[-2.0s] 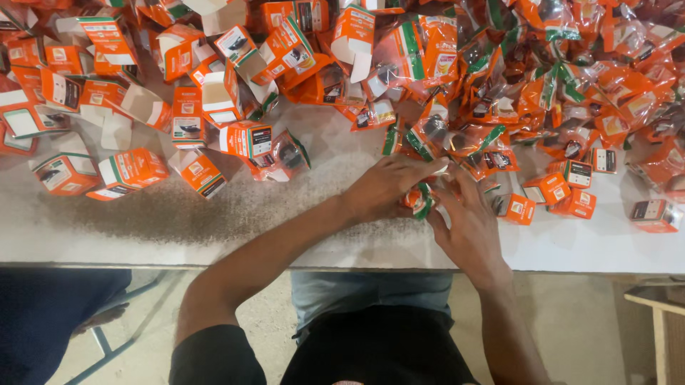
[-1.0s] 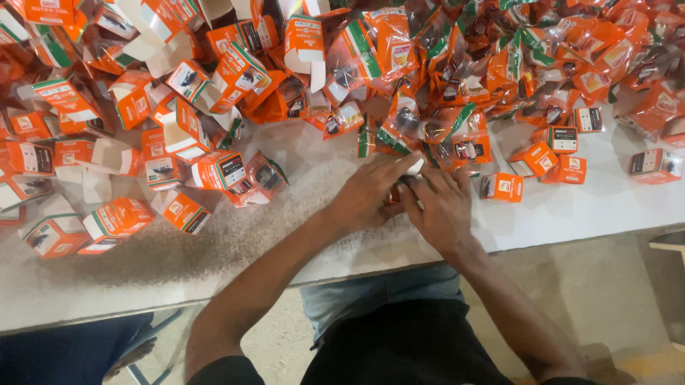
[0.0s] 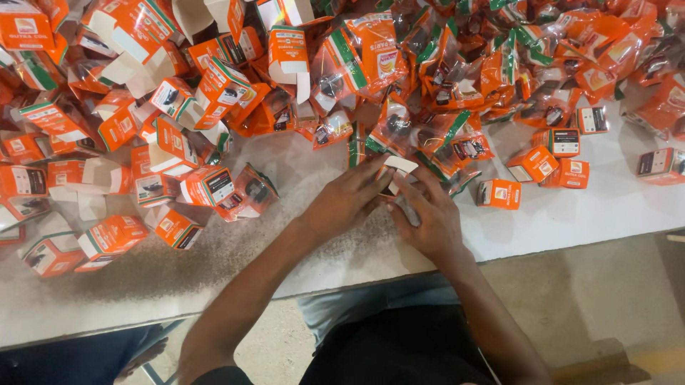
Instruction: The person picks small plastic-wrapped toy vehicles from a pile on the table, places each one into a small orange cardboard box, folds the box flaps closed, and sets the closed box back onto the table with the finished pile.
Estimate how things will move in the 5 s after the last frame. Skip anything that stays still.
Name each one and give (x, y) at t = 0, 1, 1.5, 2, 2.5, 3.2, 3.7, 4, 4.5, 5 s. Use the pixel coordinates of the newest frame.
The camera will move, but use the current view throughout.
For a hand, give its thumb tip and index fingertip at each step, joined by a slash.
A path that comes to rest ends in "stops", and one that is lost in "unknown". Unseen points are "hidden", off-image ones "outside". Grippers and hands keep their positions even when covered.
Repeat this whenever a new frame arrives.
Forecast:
small orange cardboard box: (394, 180) (389, 191) (392, 190) (429, 209) (528, 172) (554, 147) (573, 129) stops
small orange cardboard box: (288, 55) (288, 55) (288, 55) (288, 55) (288, 55) (288, 55) (288, 55) (288, 55) (321, 123) (381, 205)
plastic-wrapped toy packet: hidden hidden hidden hidden hidden hidden (448, 203) (405, 251) (451, 248) (465, 241)
small orange cardboard box: (500, 194) (500, 194) (500, 194) (500, 194) (541, 149) hidden hidden hidden hidden hidden
small orange cardboard box: (533, 165) (533, 165) (533, 165) (533, 165) (548, 142) hidden hidden hidden hidden hidden
small orange cardboard box: (568, 173) (568, 173) (568, 173) (568, 173) (573, 153) hidden hidden hidden hidden hidden
left hand: (384, 203)/(390, 173) (381, 215)/(389, 201) (393, 223)/(394, 205) (386, 215)/(402, 202) (493, 250)/(511, 193) (680, 177)/outside (446, 251)/(467, 205) (355, 210)/(369, 178) (353, 170)/(342, 180) (404, 250)/(397, 219)
right hand: (393, 208)/(395, 176) (398, 210)/(398, 194) (406, 207)/(403, 196) (441, 236)/(438, 215) (532, 197)/(594, 154) outside (511, 252)/(549, 195) (404, 268)/(415, 236) (442, 257)/(448, 238) (470, 266)/(493, 225)

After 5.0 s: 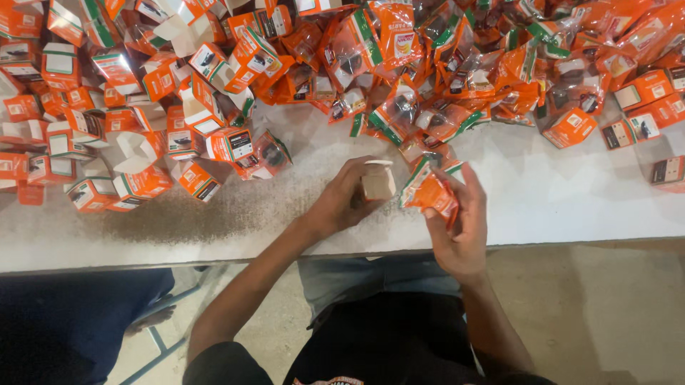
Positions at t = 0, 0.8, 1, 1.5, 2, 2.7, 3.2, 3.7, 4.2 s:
small orange cardboard box: (376, 183) (387, 190) (384, 195) (383, 192) (384, 183) (384, 156) (380, 157) (379, 154) (394, 185)
plastic-wrapped toy packet: (431, 190) (378, 199) (376, 201) (372, 194) hidden hidden hidden hidden hidden
left hand: (380, 205)/(376, 172) (373, 215)/(383, 169) (381, 214)/(387, 172) (374, 213)/(374, 172) (374, 208)/(376, 178) (373, 168)/(371, 154) (367, 166)/(368, 152) (368, 172)/(367, 157) (352, 156)/(367, 143)
right hand: (434, 214)/(457, 177) (396, 208)/(386, 184) (381, 197)/(386, 184) (362, 220)/(382, 182) (383, 209)/(384, 186) (387, 174)/(390, 164) (384, 162)/(380, 140) (383, 169)/(385, 155) (398, 197)/(398, 195)

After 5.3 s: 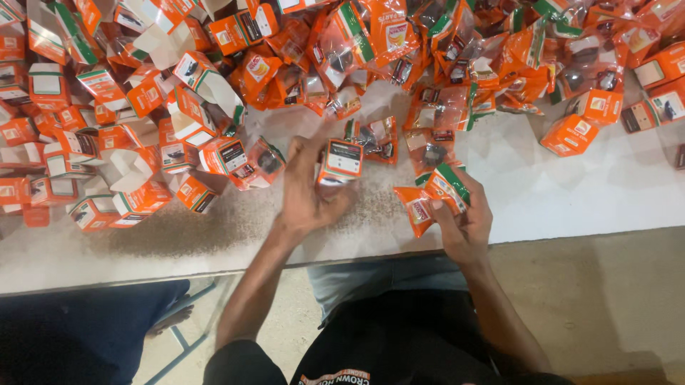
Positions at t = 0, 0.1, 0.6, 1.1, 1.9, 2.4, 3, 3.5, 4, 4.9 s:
small orange cardboard box: (340, 163) (363, 172) (401, 218) (384, 198) (386, 210) (376, 199) (386, 199) (385, 186) (387, 200) (388, 198)
plastic-wrapped toy packet: (432, 199) (439, 203) (436, 193) (447, 204) (385, 212) (374, 201) (383, 199) hidden hidden hidden
left hand: (346, 186)/(326, 132) (365, 195)/(343, 156) (399, 248)/(397, 197) (406, 229)/(388, 178) (391, 228)/(384, 181) (382, 215)/(366, 160) (372, 219)/(368, 190) (384, 219)/(382, 185) (382, 216)/(375, 206) (380, 222)/(380, 212)
right hand: (438, 201)/(454, 168) (446, 206)/(461, 175) (439, 204)/(452, 177) (452, 211)/(471, 188) (388, 228)/(393, 208) (371, 239)/(376, 204) (386, 218)/(411, 183) (393, 208)/(393, 183) (398, 216)/(409, 212) (399, 217)/(395, 208)

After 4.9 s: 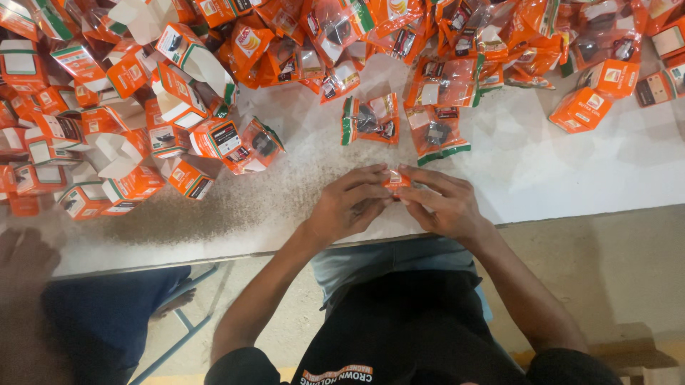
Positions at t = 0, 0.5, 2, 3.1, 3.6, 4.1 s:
small orange cardboard box: (396, 180) (415, 183) (533, 108) stops
small orange cardboard box: hidden hidden (356, 111) (396, 109) (438, 206) (435, 207)
plastic-wrapped toy packet: (437, 134) (437, 134) (478, 150) (510, 170) (480, 197) (444, 195)
left hand: (387, 205)/(387, 194) (373, 224)/(389, 193) (312, 114)/(308, 86) (396, 117)/(388, 60) (441, 226)/(431, 171) (437, 222)/(448, 173)
right hand: (406, 199)/(402, 190) (418, 206)/(423, 201) (452, 195)/(475, 150) (510, 187)/(544, 152) (487, 227)/(512, 204) (448, 233)/(446, 195)

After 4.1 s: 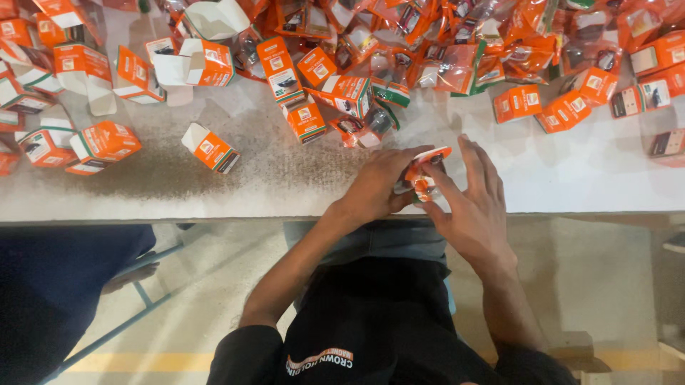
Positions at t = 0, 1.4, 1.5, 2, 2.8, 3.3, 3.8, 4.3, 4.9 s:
small orange cardboard box: (415, 179) (419, 174) (420, 175) (412, 165) (408, 168) (407, 162) (453, 134) (488, 109) (488, 109)
small orange cardboard box: (305, 120) (305, 120) (305, 120) (305, 120) (305, 120) (305, 120) (305, 120) (313, 153) (393, 186)
plastic-wrapped toy packet: (369, 126) (369, 126) (369, 126) (369, 126) (369, 126) (369, 126) (369, 126) (410, 140) (402, 186)
left hand: (415, 195)/(431, 144) (418, 195)/(418, 150) (414, 196)/(421, 152) (404, 186)/(401, 155) (395, 182)/(403, 172) (399, 180)/(401, 168) (345, 157)/(328, 132) (328, 168)/(295, 139) (394, 209)/(396, 164)
right hand: (424, 204)/(427, 165) (405, 204)/(422, 169) (398, 204)/(422, 162) (409, 184)/(431, 152) (418, 188)/(426, 173) (416, 173)/(417, 162) (441, 159)/(448, 143) (413, 143)/(420, 129) (406, 189)/(404, 171)

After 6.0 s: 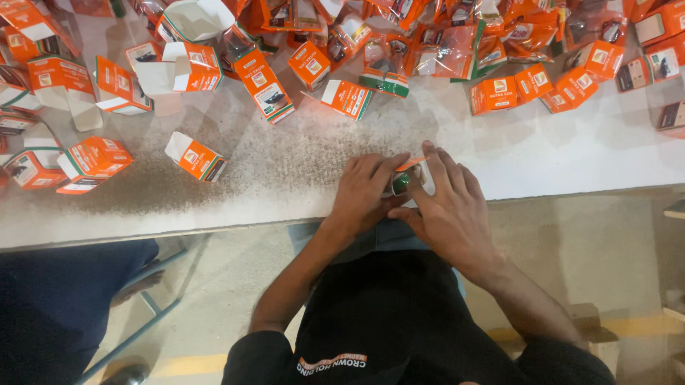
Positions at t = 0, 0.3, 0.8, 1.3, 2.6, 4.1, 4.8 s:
small orange cardboard box: (402, 180) (402, 172) (398, 171) (398, 163) (398, 173) (477, 117) (477, 117)
small orange cardboard box: (346, 97) (346, 97) (346, 97) (346, 97) (346, 97) (387, 171) (396, 181)
plastic-wrapped toy packet: (386, 67) (386, 67) (386, 67) (386, 67) (386, 67) (399, 167) (394, 179)
left hand: (406, 196)/(403, 156) (406, 190)/(397, 153) (399, 189)/(378, 162) (393, 189)/(393, 163) (393, 199)/(398, 180) (401, 194)/(382, 122) (398, 196)/(406, 132)
right hand: (396, 212)/(411, 173) (393, 211)/(404, 166) (400, 197)/(416, 161) (401, 190)/(400, 169) (402, 190)/(411, 184) (402, 188)/(410, 164) (400, 203)/(401, 169)

